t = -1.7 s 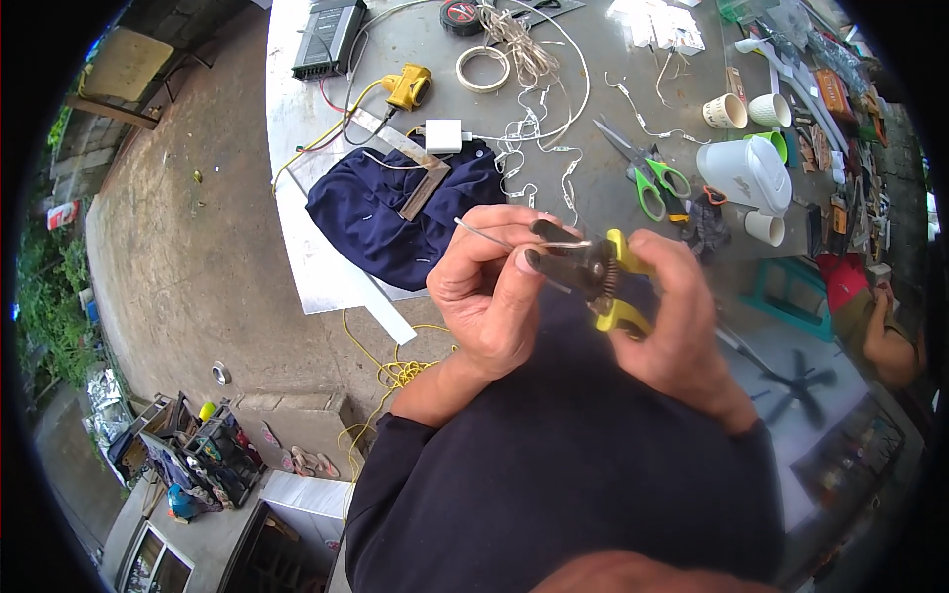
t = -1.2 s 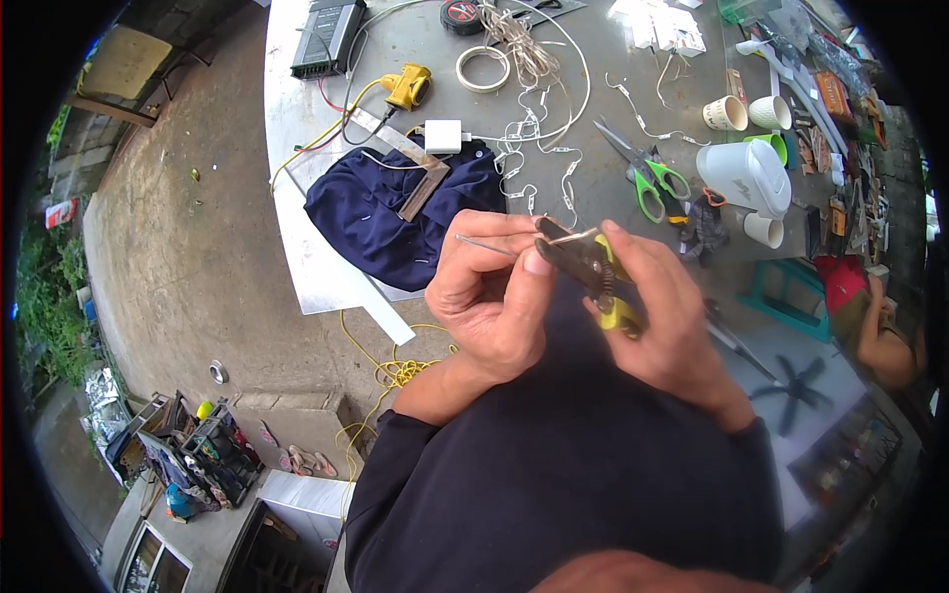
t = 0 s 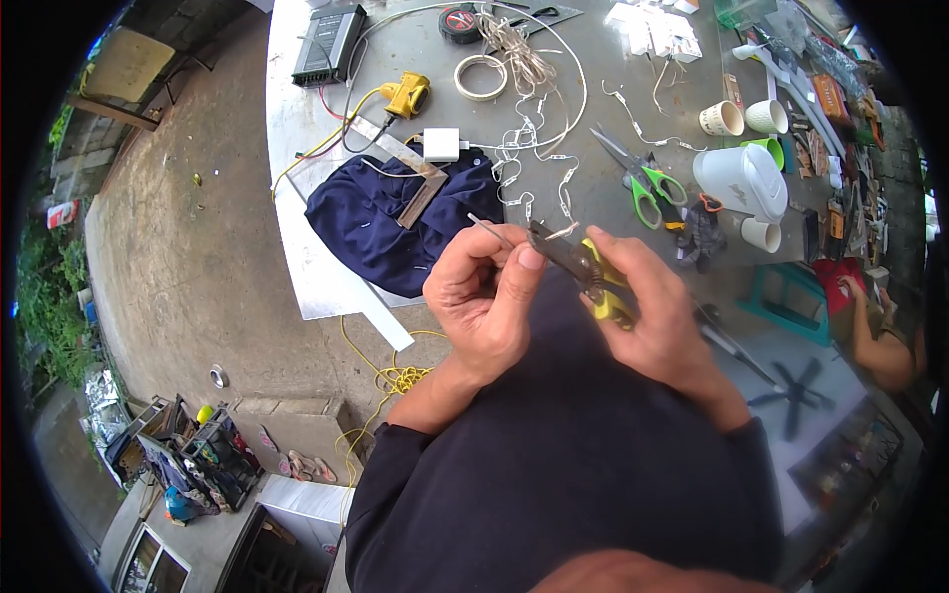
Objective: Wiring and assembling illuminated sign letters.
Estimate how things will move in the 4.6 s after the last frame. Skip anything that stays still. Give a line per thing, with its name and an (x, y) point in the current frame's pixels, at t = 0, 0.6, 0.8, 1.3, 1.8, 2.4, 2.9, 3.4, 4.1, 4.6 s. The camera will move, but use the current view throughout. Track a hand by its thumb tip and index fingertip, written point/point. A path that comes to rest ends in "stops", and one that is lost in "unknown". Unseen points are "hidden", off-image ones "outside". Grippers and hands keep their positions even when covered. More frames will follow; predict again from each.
yellow-handled wire stripper: (587, 268) (591, 264) (588, 264) (586, 263) (587, 258) (593, 261) (594, 302) (604, 290) (559, 314) (600, 291)
short piece of two-strand wire: (517, 248) (523, 247) (520, 250) (519, 251) (531, 227) (542, 228) (550, 276) (435, 262) (394, 321) (494, 264)
left hand: (528, 246)/(520, 245) (534, 249)/(522, 256) (532, 252)/(519, 258) (527, 254)/(518, 256) (540, 231)/(539, 244) (551, 233)/(553, 248) (551, 281)/(561, 279) (495, 308)/(464, 243) (433, 310)/(423, 301) (485, 273)/(525, 264)
right hand: (598, 303)/(593, 227) (605, 295)/(595, 222) (600, 296)/(591, 225) (600, 296)/(587, 222) (589, 279)/(588, 235) (585, 280)/(595, 250) (573, 328)/(582, 296) (595, 318)/(605, 284) (594, 335)/(582, 287) (591, 337)/(603, 262)

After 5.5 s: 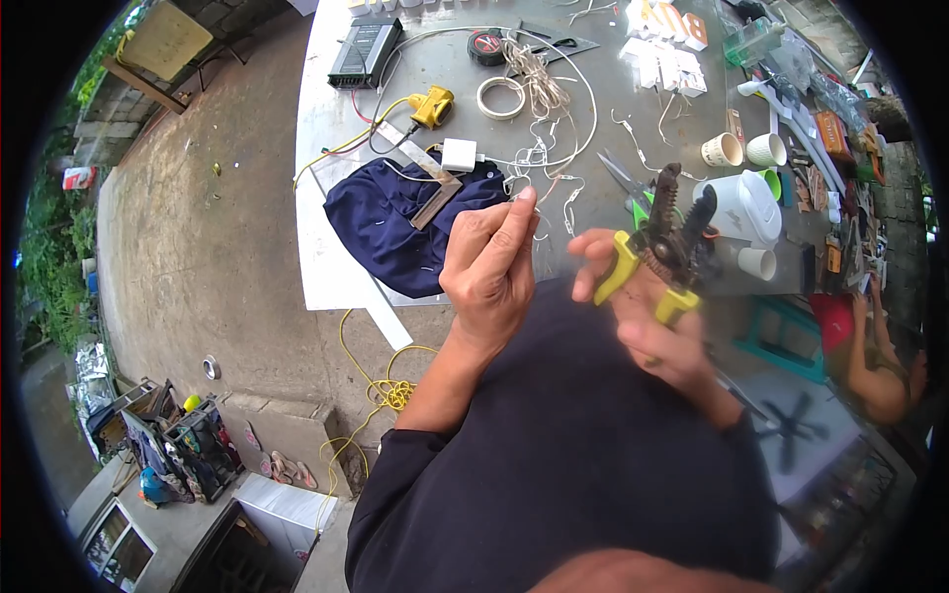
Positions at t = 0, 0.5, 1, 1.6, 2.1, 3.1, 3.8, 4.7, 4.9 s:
yellow-handled wire stripper: (661, 249) (633, 258) (645, 253) (620, 245) (618, 243) (602, 280) (600, 278) (608, 265) (606, 265)
short piece of two-strand wire: (534, 208) (536, 223) (543, 233) (555, 227) (555, 230) (556, 257) (550, 251) (563, 240) (561, 238)
left hand: (528, 216)/(525, 183) (535, 232)/(536, 220) (543, 241)/(515, 211) (560, 242)/(552, 216) (547, 235)/(555, 236) (540, 267)/(549, 257) (541, 252)/(547, 248) (556, 248)/(558, 238) (557, 247)/(553, 233)
right hand: (623, 330)/(594, 240) (603, 340)/(565, 239) (614, 336)/(581, 231) (598, 323)/(571, 228) (599, 315)/(571, 233) (600, 308)/(608, 242) (596, 302)/(603, 243) (595, 289)/(600, 246) (592, 291)/(597, 249)

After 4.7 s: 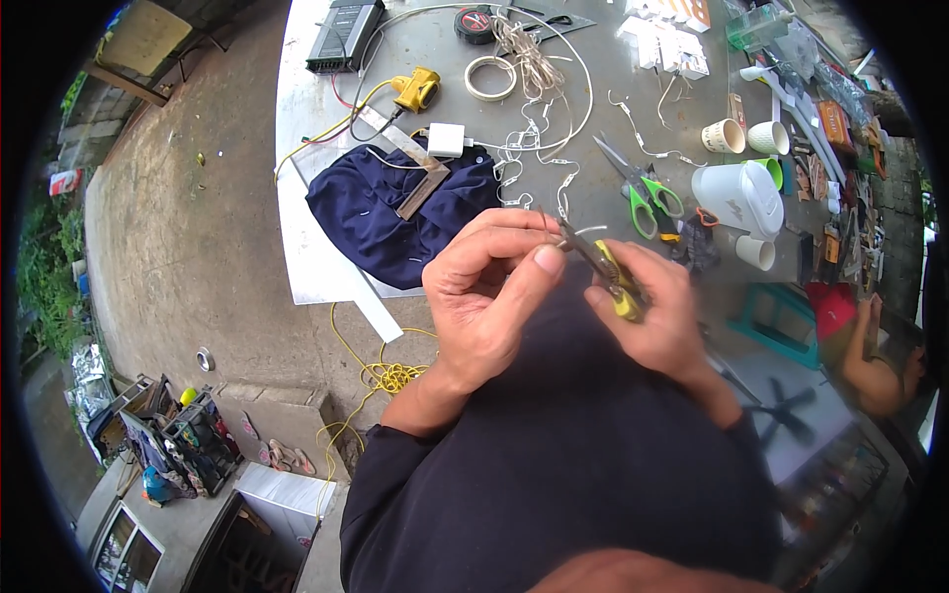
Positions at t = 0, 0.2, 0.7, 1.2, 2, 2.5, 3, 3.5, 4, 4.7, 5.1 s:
yellow-handled wire stripper: (607, 268) (604, 268) (597, 267) (595, 267) (589, 270) (588, 290) (680, 248) (589, 293) (590, 276) (607, 218) (610, 222)
short piece of two-strand wire: (559, 245) (557, 242) (549, 240) (544, 239) (541, 241) (545, 255) (477, 288) (475, 307) (447, 296) (584, 323) (727, 338)
left hand: (552, 258)/(554, 248) (553, 257)/(549, 242) (548, 252)/(539, 246) (543, 252)/(532, 244) (543, 246)/(542, 248) (548, 260)/(542, 265) (469, 281)/(463, 289) (536, 298)/(510, 231) (481, 289)/(468, 295) (589, 332)/(585, 323) (729, 340)/(717, 338)
right hand: (592, 294)/(598, 248) (588, 295)/(594, 250) (588, 292)/(594, 243) (587, 291)/(593, 239) (584, 296)/(591, 259) (573, 313)/(580, 279) (641, 273)/(641, 257) (608, 315)/(616, 281) (611, 307)/(611, 260) (604, 242)/(620, 200) (751, 329)/(790, 330)

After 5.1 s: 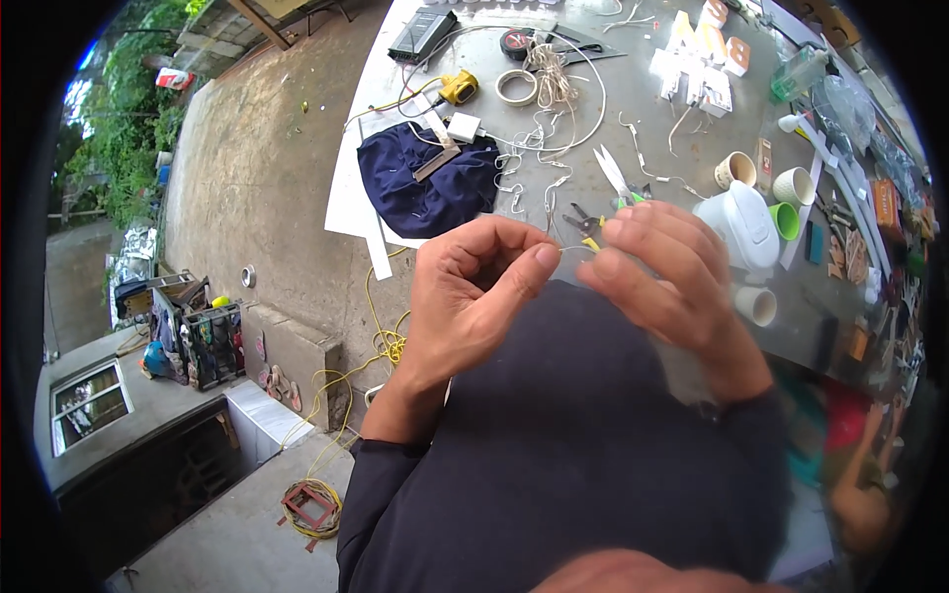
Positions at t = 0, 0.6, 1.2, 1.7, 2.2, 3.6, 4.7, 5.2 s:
short piece of two-strand wire: (555, 249) (615, 265) (543, 233) (497, 184) (487, 170) (462, 169) (464, 166) (469, 165)
left hand: (548, 245)/(547, 251) (599, 258)/(604, 253) (544, 234)/(541, 234) (495, 181)/(494, 182) (488, 172)/(483, 165) (458, 168)/(454, 167) (469, 169)/(464, 168) (466, 160)/(462, 162)
right hand: (601, 259)/(611, 232) (636, 291)/(641, 263) (592, 244)/(581, 229) (548, 203)/(532, 161) (506, 185)/(518, 170) (488, 174)/(455, 151) (493, 172)/(486, 150) (500, 163)/(488, 128)

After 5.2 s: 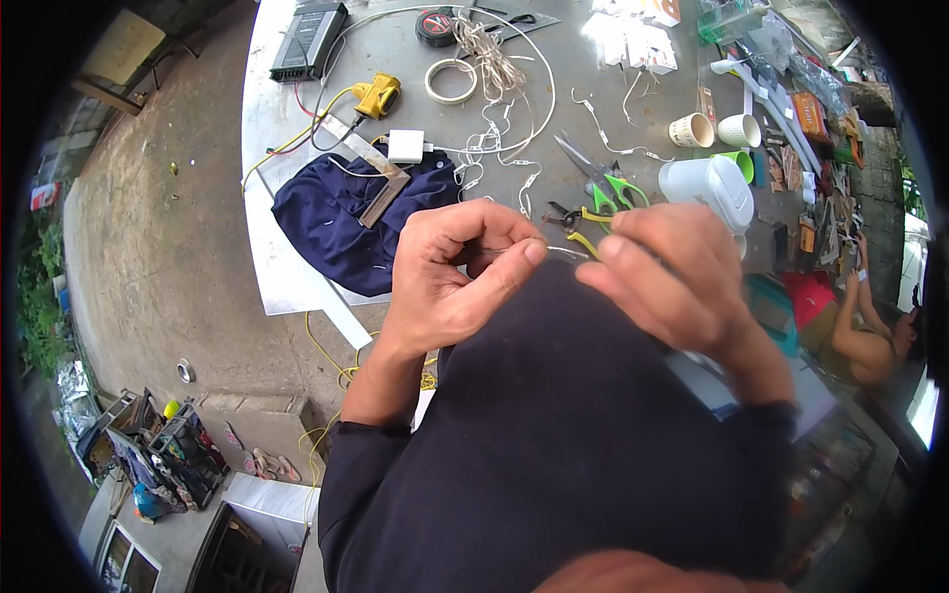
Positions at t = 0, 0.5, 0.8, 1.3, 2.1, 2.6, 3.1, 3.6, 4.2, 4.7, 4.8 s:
short piece of two-strand wire: (540, 249) (552, 240) (532, 244) (536, 255) (544, 256) (538, 245) (540, 236) (550, 278) (543, 273) (561, 244) (546, 256)
left hand: (533, 243)/(526, 246) (541, 237)/(537, 238) (526, 240)/(522, 244) (533, 254)/(524, 255) (545, 255)/(538, 253) (536, 241)/(529, 247) (539, 239)/(537, 235) (554, 292)/(553, 285) (558, 293)/(556, 283) (534, 243)/(543, 242) (538, 262)/(540, 252)
right hand: (601, 251)/(609, 222) (580, 250)/(586, 248) (590, 254)/(598, 223) (582, 245)/(589, 237) (587, 251)/(590, 244) (590, 252)/(590, 216) (580, 240)/(592, 235) (610, 268)/(591, 243) (596, 274)/(585, 257) (608, 217)/(614, 246) (614, 235)/(615, 201)

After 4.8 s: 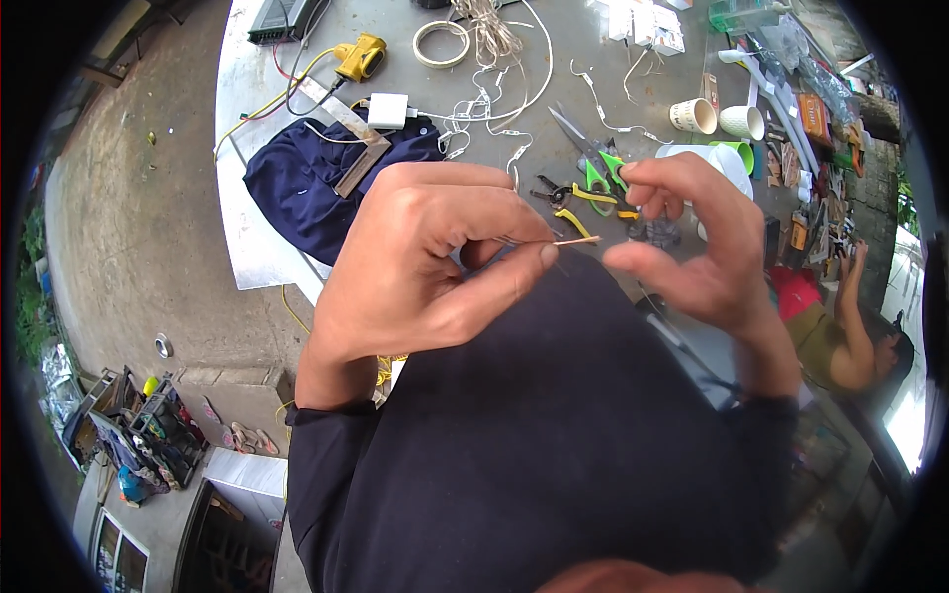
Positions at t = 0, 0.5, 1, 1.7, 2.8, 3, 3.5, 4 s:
left hand: (533, 250)/(536, 239) (546, 255)/(547, 243) (543, 272)/(542, 257) (534, 236)/(531, 225) (553, 259)/(552, 248) (559, 263)/(557, 252) (550, 246)/(550, 233) (564, 260)/(564, 251)
right hand: (623, 227)/(626, 187) (587, 249)/(597, 237) (593, 256)/(587, 249) (608, 216)/(636, 191) (598, 251)/(590, 241) (596, 243)/(597, 232) (607, 244)/(616, 197) (594, 254)/(601, 236)

